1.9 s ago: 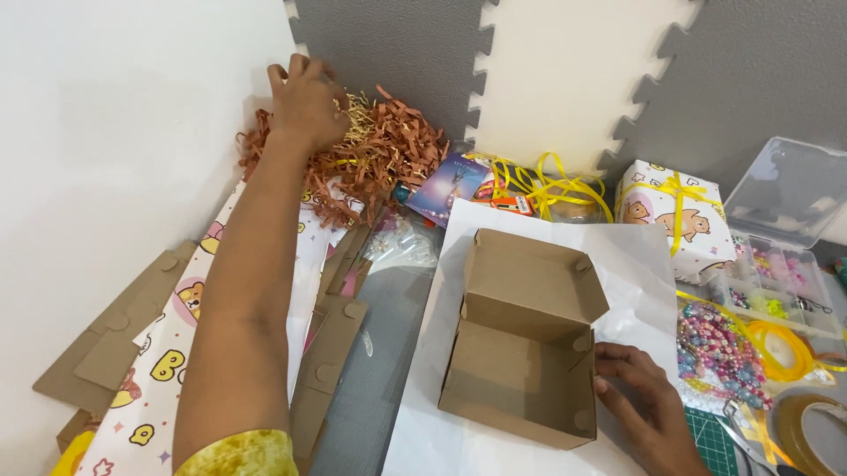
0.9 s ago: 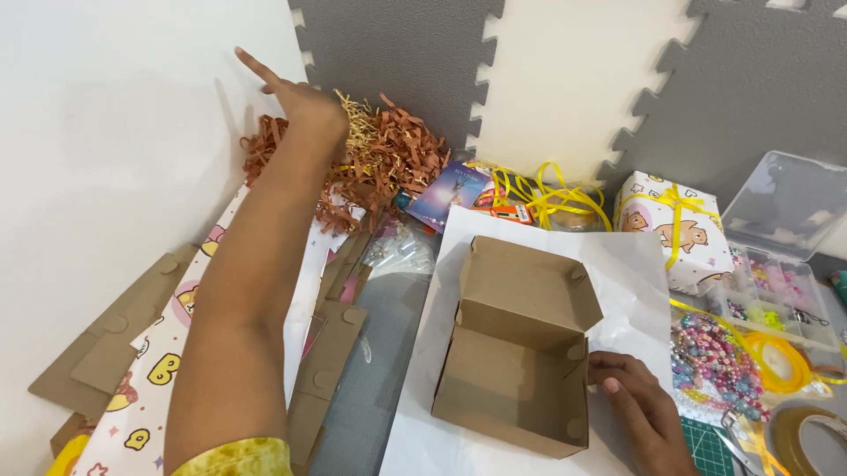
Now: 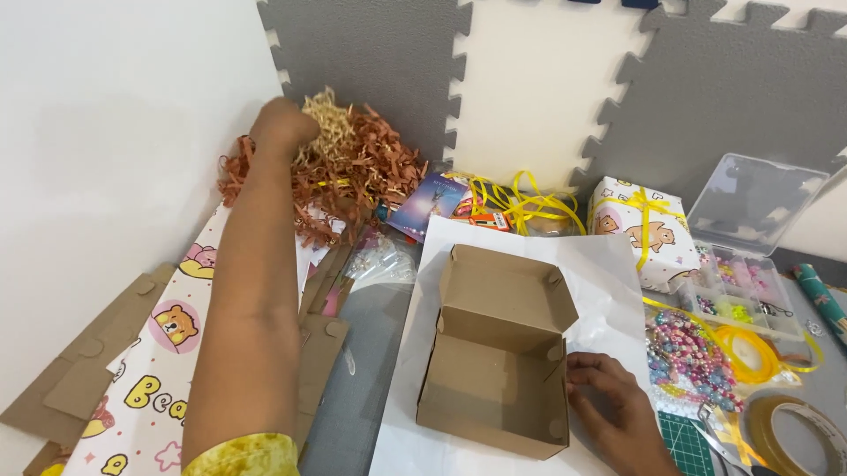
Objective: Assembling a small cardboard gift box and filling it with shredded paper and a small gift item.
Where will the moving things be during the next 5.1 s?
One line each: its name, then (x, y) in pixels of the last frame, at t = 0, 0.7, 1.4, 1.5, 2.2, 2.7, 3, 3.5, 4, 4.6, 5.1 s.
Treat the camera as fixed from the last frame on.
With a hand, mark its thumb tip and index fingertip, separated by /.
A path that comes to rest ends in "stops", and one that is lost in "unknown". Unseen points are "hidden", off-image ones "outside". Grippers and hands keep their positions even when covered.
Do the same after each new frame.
tan shredded paper clump: (327, 127) (288, 7) (288, 74) (288, 82) (283, 106) (227, 95) (234, 92) (225, 67) (368, 92) (634, 198) (682, 377)
reddish-brown shredded paper pile: (347, 172) (347, 172) (347, 172) (347, 172) (345, 176) (358, 174) (345, 182) (345, 182) (345, 182) (339, 165) (353, 156)
left hand: (302, 134)/(299, 129) (262, 6)/outside (266, 92)/(264, 106) (266, 97)/(266, 119) (248, 135)/(265, 145) (198, 110)/(230, 111) (213, 108)/(231, 114) (214, 89)/(217, 98) (334, 137)/(321, 79) (305, 211)/(316, 212) (344, 162)/(345, 92)
right hand: (569, 389)/(558, 388) (569, 391)/(556, 386) (491, 289)/(484, 276) (422, 246)/(422, 231) (376, 150)/(378, 157) (446, 135)/(436, 128) (352, 141)/(339, 82) (337, 86)/(352, 75) (350, 103)/(370, 69) (568, 237)/(652, 152) (707, 434)/(701, 327)

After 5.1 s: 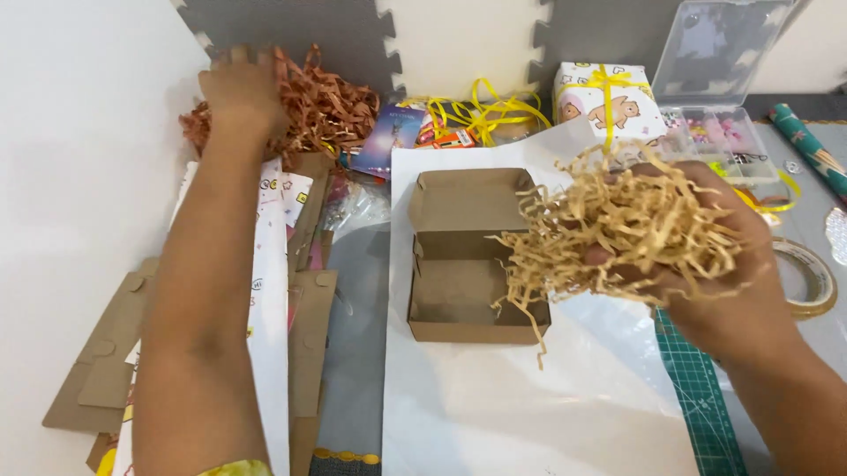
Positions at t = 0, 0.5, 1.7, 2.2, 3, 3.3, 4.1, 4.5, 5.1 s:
tan shredded paper clump: (619, 235) (650, 222) (558, 347) (586, 342) (561, 369) (545, 352) (578, 362) (558, 377) (558, 380)
small brown cardboard box: (474, 257) (492, 265) (584, 329) stops
left hand: (288, 118)/(265, 40) (441, 276)/(425, 209) (492, 346)/(531, 312) (512, 359)/(509, 336) (521, 374)/(542, 346) (513, 346)/(527, 322) (530, 382)/(523, 354) (558, 374)/(559, 337) (515, 416)/(527, 355)
right hand: (644, 279)/(640, 186) (632, 253)/(652, 180) (634, 366)/(594, 325) (647, 360)/(667, 314) (621, 358)/(619, 325) (589, 407)/(579, 337) (670, 363)/(648, 338) (596, 462)/(609, 434) (584, 387)/(593, 382)

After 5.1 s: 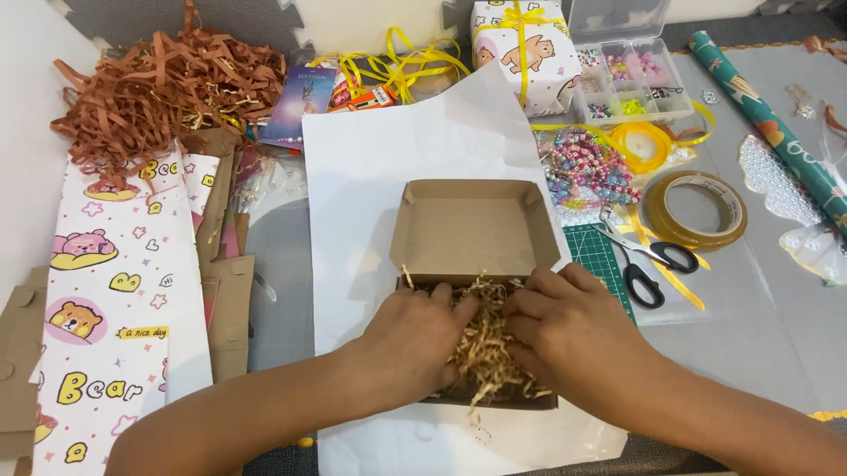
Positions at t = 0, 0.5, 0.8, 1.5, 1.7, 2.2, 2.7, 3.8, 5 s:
tan shredded paper clump: (487, 337) (482, 323) (474, 300) (477, 323) (477, 325) (457, 283) (450, 291) (447, 290) (455, 304)
small brown cardboard box: (476, 288) (476, 288) (476, 288) (476, 288) (476, 288) (441, 252) stops
left hand: (451, 376)/(459, 316) (452, 324)/(466, 299) (427, 325)/(417, 312) (451, 415)/(463, 317) (420, 426)/(435, 372) (453, 377)/(440, 338) (395, 313)/(398, 285) (366, 353)/(325, 325) (428, 311)/(446, 261)
right hand: (507, 341)/(516, 335) (488, 361)/(495, 292) (539, 322)/(541, 267) (535, 387)/(521, 349) (546, 408)/(516, 374) (527, 310)/(517, 293) (527, 238)/(530, 240) (496, 230)/(500, 224) (474, 270)/(472, 270)

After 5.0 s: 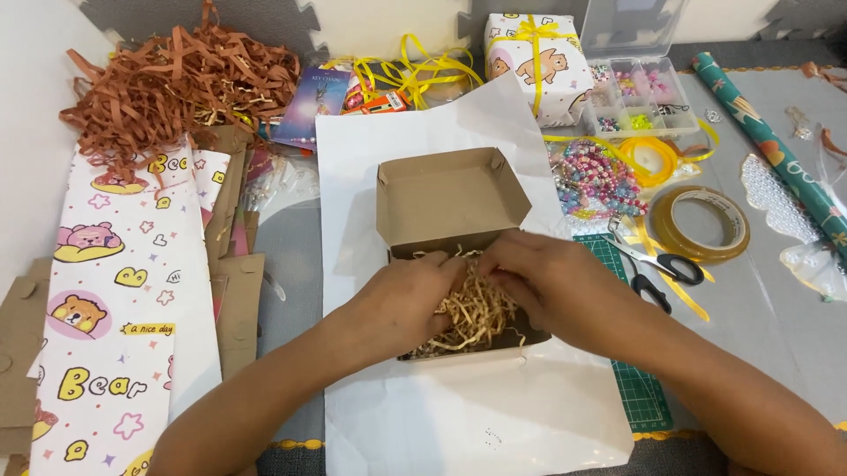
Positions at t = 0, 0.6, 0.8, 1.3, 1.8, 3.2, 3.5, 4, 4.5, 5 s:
tan shredded paper clump: (470, 311) (472, 296) (467, 310) (458, 300) (440, 307) (463, 292) stops
packaged bracelet on purple card: (312, 106) (312, 106) (312, 106) (312, 106) (312, 106) (312, 106) (312, 106) (312, 106) (308, 106) (289, 88)
left hand: (441, 317)/(458, 268) (448, 296)/(472, 222) (430, 339)/(483, 235) (417, 272)/(434, 264) (399, 311)/(403, 268) (438, 302)/(433, 288) (341, 176)/(358, 170) (328, 168)/(307, 168) (310, 139)/(305, 151) (272, 128)/(262, 123)
right hand: (491, 278)/(489, 278) (508, 334)/(522, 328) (488, 308)/(498, 285) (494, 328)/(490, 286) (464, 331)/(456, 311) (483, 308)/(508, 303) (494, 248)/(500, 242) (527, 173)/(526, 205) (504, 200)/(502, 221) (509, 207)/(511, 235)

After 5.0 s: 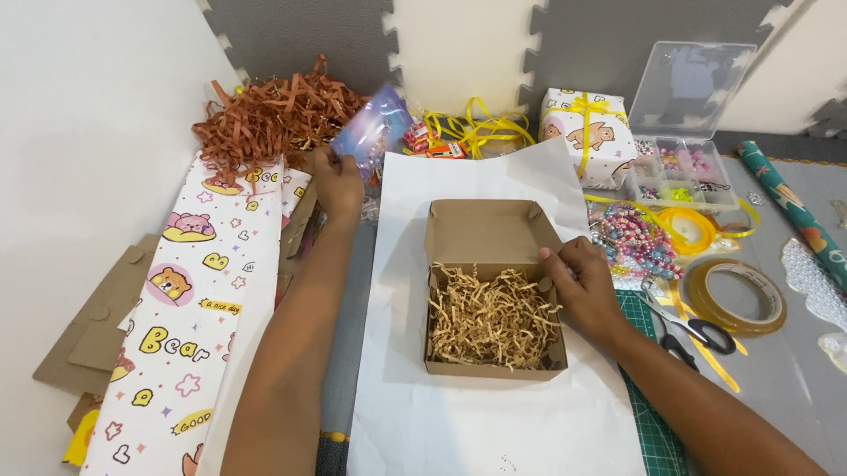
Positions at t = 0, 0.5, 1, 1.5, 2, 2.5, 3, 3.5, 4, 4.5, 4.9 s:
tan shredded paper clump: (492, 317) (492, 317) (492, 317) (481, 321) (488, 276) (523, 255) (502, 310) (490, 277) (519, 273) (497, 280) (497, 302)
packaged bracelet on purple card: (372, 130) (455, 109) (514, 172) (394, 163) (389, 208) stops
left hand: (349, 160)/(341, 154) (417, 172)/(408, 150) (459, 225)/(457, 209) (358, 183)/(348, 171) (428, 200)/(416, 174) (447, 276)/(462, 250) (511, 311)/(509, 272) (492, 270)/(492, 239) (435, 266)/(453, 245) (460, 263)/(473, 234) (510, 284)/(514, 216)
right hand: (546, 252)/(545, 279) (576, 219)/(570, 217) (550, 257)/(560, 231) (522, 315)/(521, 311) (525, 280)/(500, 237) (583, 247)/(582, 233) (541, 291)/(524, 277) (497, 326)/(514, 235) (571, 276)/(567, 230) (565, 266)/(550, 237) (532, 294)/(492, 248)

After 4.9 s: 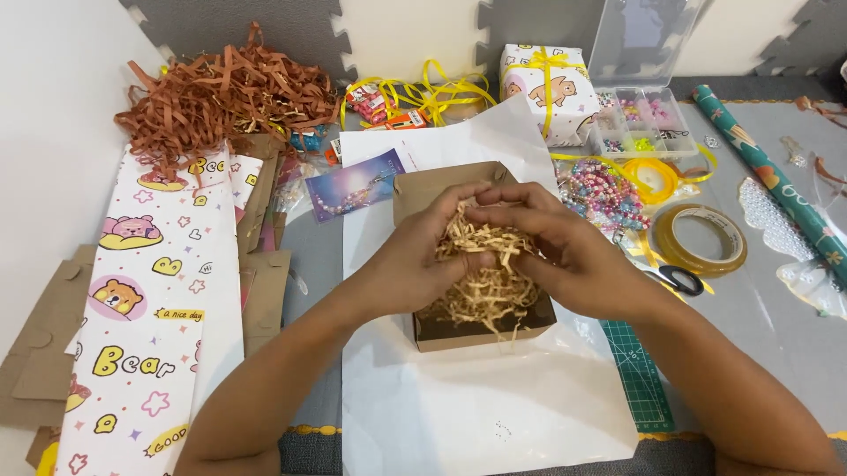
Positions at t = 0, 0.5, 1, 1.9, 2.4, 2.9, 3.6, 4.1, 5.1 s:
tan shredded paper clump: (482, 268) (480, 251) (480, 241) (479, 262) (473, 271) (496, 247) (477, 278) (465, 284) (467, 279)
left hand: (493, 249)/(490, 177) (470, 242)/(463, 223) (489, 280)/(470, 170) (445, 262)/(455, 217) (443, 239)/(458, 226) (489, 278)/(481, 209) (450, 268)/(469, 226) (346, 200)/(376, 183) (389, 235)/(380, 235)
right hand: (516, 256)/(471, 212) (495, 262)/(514, 214) (530, 261)/(515, 229) (500, 268)/(495, 228) (505, 267)/(492, 231) (520, 259)/(512, 215) (536, 293)/(502, 266) (514, 306)/(516, 283) (512, 262)/(502, 256)

